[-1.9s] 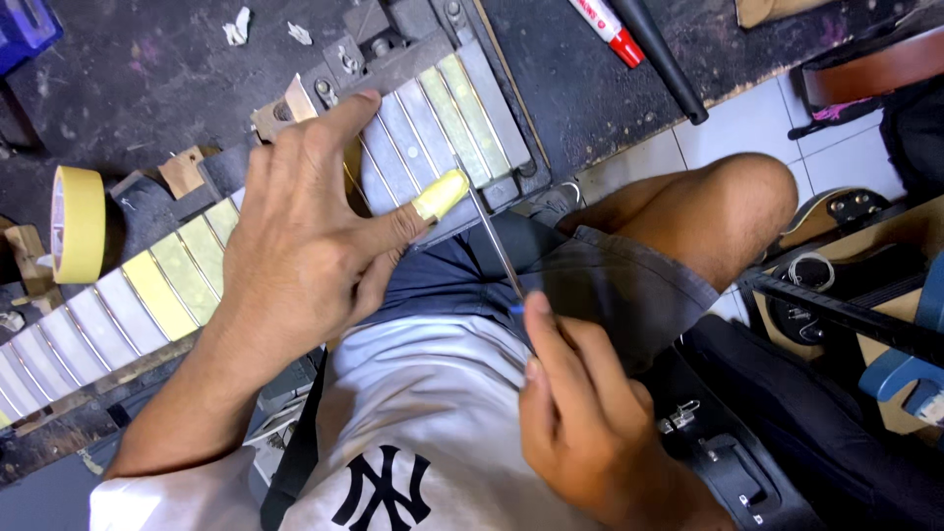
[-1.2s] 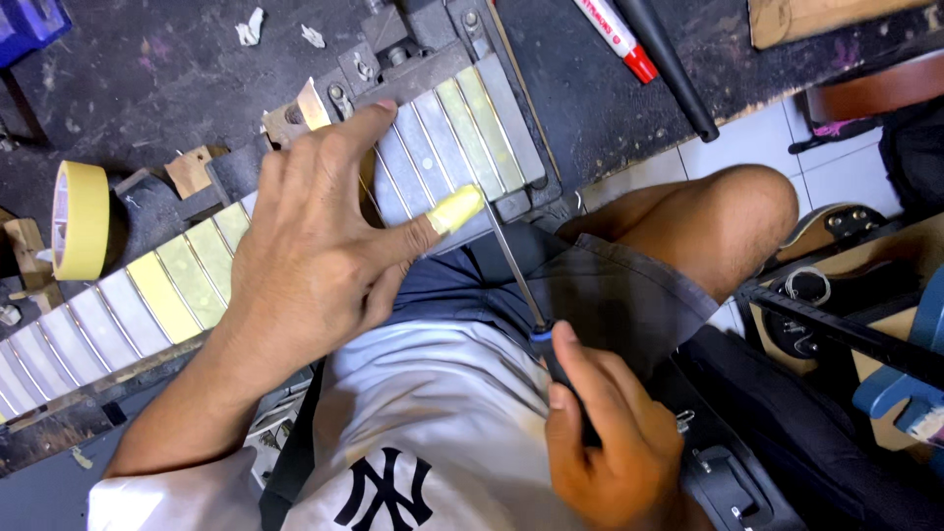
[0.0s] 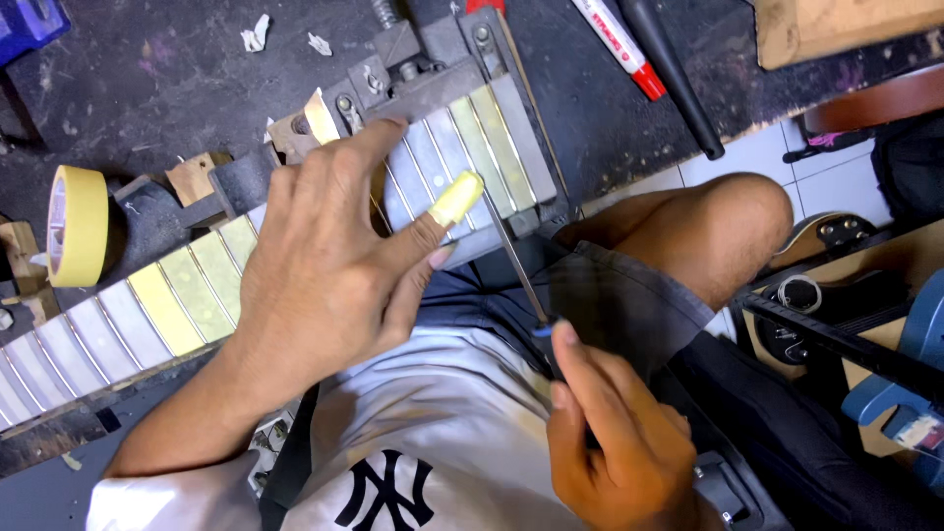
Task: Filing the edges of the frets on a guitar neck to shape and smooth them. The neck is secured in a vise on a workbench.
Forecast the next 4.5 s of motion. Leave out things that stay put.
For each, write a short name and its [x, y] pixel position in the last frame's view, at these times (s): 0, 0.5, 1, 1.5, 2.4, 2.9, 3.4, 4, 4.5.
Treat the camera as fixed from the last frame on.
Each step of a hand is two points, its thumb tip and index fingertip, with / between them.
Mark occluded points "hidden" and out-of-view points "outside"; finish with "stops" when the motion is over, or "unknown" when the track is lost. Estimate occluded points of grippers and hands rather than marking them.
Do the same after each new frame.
metal fret file with black and blue handle: [540, 316] [532, 304] [537, 299] [547, 315] [549, 335] [547, 331] [536, 296] [552, 340] [530, 291]
left hand: [434, 244]/[457, 191] [429, 251]/[453, 176] [432, 246]/[454, 192] [443, 237]/[446, 211] [447, 245]/[459, 209] [441, 244]/[404, 273] [445, 246]/[429, 249] [444, 242]/[431, 257] [443, 245]/[452, 248]
right hand: [558, 383]/[557, 329] [559, 362]/[557, 304] [571, 373]/[563, 303] [551, 378]/[570, 316] [554, 393]/[570, 334] [555, 383]/[574, 328] [547, 360]/[569, 296] [561, 382]/[576, 333] [543, 364]/[560, 293]

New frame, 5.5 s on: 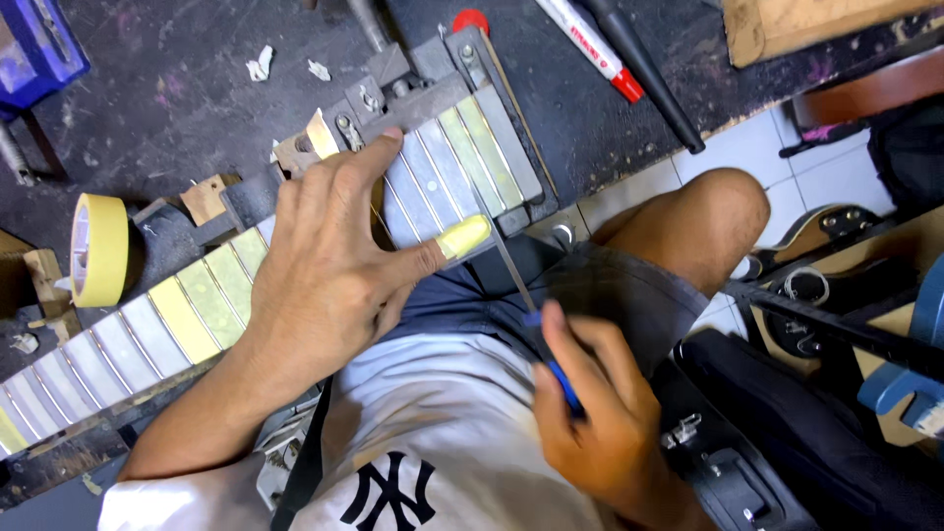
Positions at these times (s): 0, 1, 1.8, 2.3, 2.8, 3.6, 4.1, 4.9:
metal fret file with black and blue handle: [529, 305] [503, 243] [514, 262] [533, 294] [529, 310] [504, 266] [498, 270] [499, 281]
left hand: [425, 243]/[473, 236] [446, 247]/[444, 215] [444, 246]/[441, 185] [451, 254]/[418, 204] [443, 251]/[442, 241] [452, 250]/[438, 194] [453, 249]/[429, 199] [449, 247]/[433, 185]
right hand: [548, 370]/[553, 314] [535, 328]/[536, 253] [545, 332]/[543, 262] [559, 362]/[567, 305] [545, 372]/[548, 314] [518, 337]/[513, 269] [526, 342]/[518, 273] [518, 326]/[501, 290]

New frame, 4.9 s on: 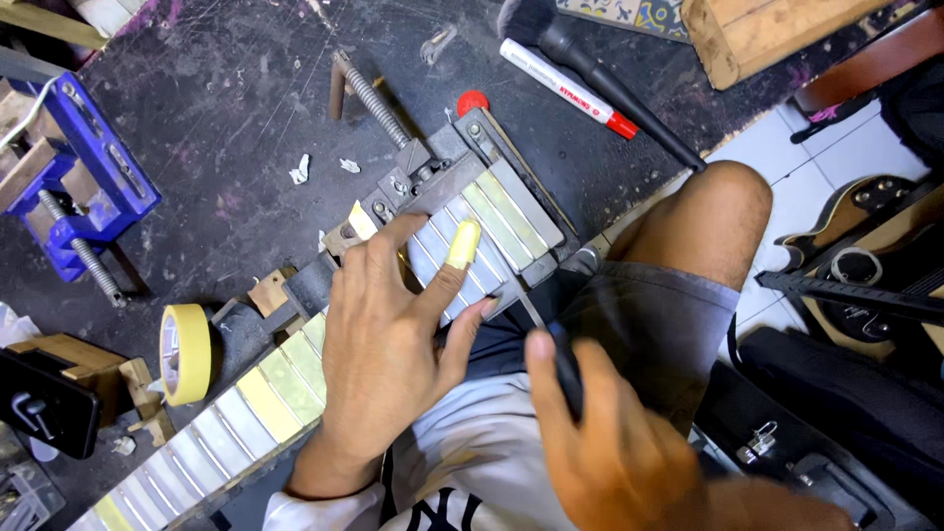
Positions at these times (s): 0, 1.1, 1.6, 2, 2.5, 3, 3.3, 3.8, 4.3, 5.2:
metal fret file with black and blue handle: [538, 322] [552, 278] [604, 307] [571, 332] [550, 327] [548, 315] [519, 271] [545, 329] [551, 341] [548, 312]
left hand: [487, 298]/[464, 247] [494, 294]/[459, 237] [494, 316]/[479, 292] [490, 323]/[476, 288] [486, 311]/[469, 280] [482, 301]/[472, 249] [484, 297]/[472, 252] [468, 326]/[445, 301] [446, 317]/[446, 307] [448, 324]/[458, 286]
right hand: [564, 360]/[541, 329] [590, 354]/[568, 286] [655, 374]/[653, 305] [625, 394]/[599, 335] [590, 396]/[576, 338] [597, 379]/[555, 341] [568, 346]/[529, 296] [589, 398]/[575, 336] [582, 402]/[569, 350] [586, 380]/[581, 313]

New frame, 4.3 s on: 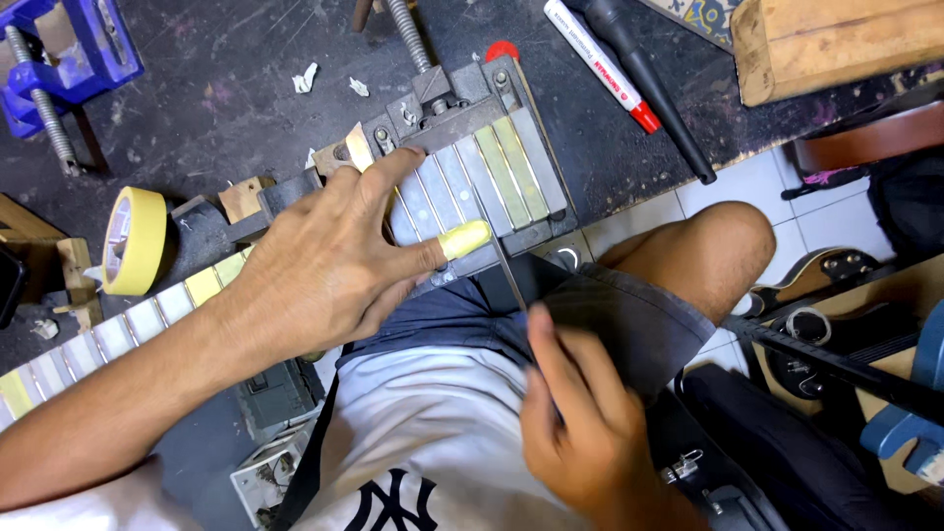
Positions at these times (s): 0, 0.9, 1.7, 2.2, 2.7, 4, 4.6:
metal fret file with black and blue handle: [524, 308] [527, 281] [533, 284] [514, 277] [504, 253] [513, 266] [509, 258]
left hand: [422, 263]/[424, 254] [421, 271]/[442, 235] [431, 275]/[443, 247] [437, 272]/[445, 243] [432, 269]/[444, 224] [441, 270]/[440, 207] [436, 274]/[437, 224]
right hand: [540, 374]/[540, 321] [549, 356]/[558, 290] [554, 355]/[556, 292] [535, 346]/[529, 294] [522, 331]/[516, 273] [522, 343]/[526, 271] [533, 339]/[531, 274]

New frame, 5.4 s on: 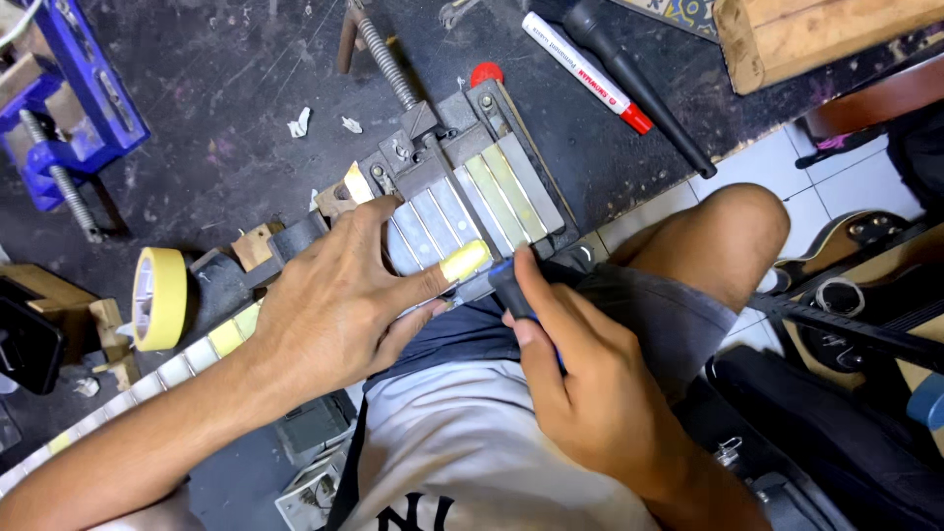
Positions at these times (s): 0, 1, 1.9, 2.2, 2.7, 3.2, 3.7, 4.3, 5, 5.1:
metal fret file with black and blue handle: [494, 255] [547, 351] [530, 299] [524, 310] [507, 280] [525, 309] [543, 334] [544, 324] [549, 355] [526, 313]
left hand: [438, 302]/[458, 265] [437, 305]/[454, 264] [438, 303]/[452, 264] [438, 303]/[450, 267] [439, 304]/[457, 259] [446, 304]/[456, 280] [445, 301]/[453, 277] [442, 300]/[454, 283] stops
right hand: [534, 340]/[521, 268] [568, 411]/[562, 343] [559, 362]/[531, 317] [564, 394]/[528, 410] [546, 361]/[515, 385] [562, 394]/[534, 410] [590, 417]/[557, 432] [578, 391]/[537, 401] [579, 410]/[536, 426] [574, 392]/[537, 414]

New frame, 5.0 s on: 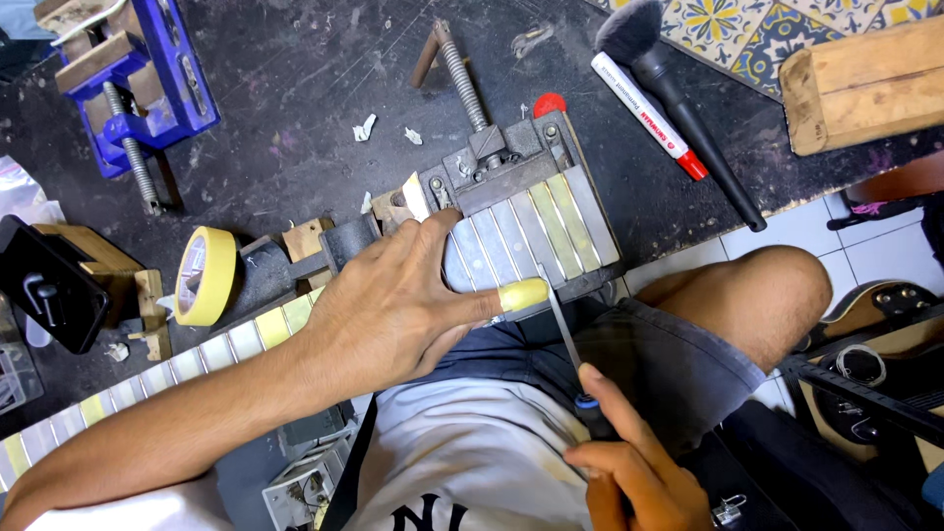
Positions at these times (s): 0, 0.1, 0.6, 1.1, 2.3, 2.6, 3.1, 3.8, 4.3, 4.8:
metal fret file with black and blue handle: [583, 383] [566, 338] [559, 320] [559, 314] [583, 357] [544, 263] [538, 271] [567, 341] [583, 375] [587, 383]
left hand: [483, 315]/[501, 300] [483, 313]/[496, 303] [486, 315]/[508, 274] [487, 315]/[498, 298] [483, 312]/[513, 252] [480, 315]/[496, 245] [485, 316]/[512, 251] [480, 313]/[505, 274] [486, 314]/[493, 291] [487, 315]/[490, 302]
right hand: [608, 443]/[564, 453] [606, 424]/[567, 440] [593, 417]/[559, 423] [599, 409]/[569, 432] [611, 422]/[574, 440] [582, 353]/[557, 341] [573, 372]/[555, 394] [599, 426]/[578, 453] [606, 443]/[586, 473] [587, 453]/[592, 500]

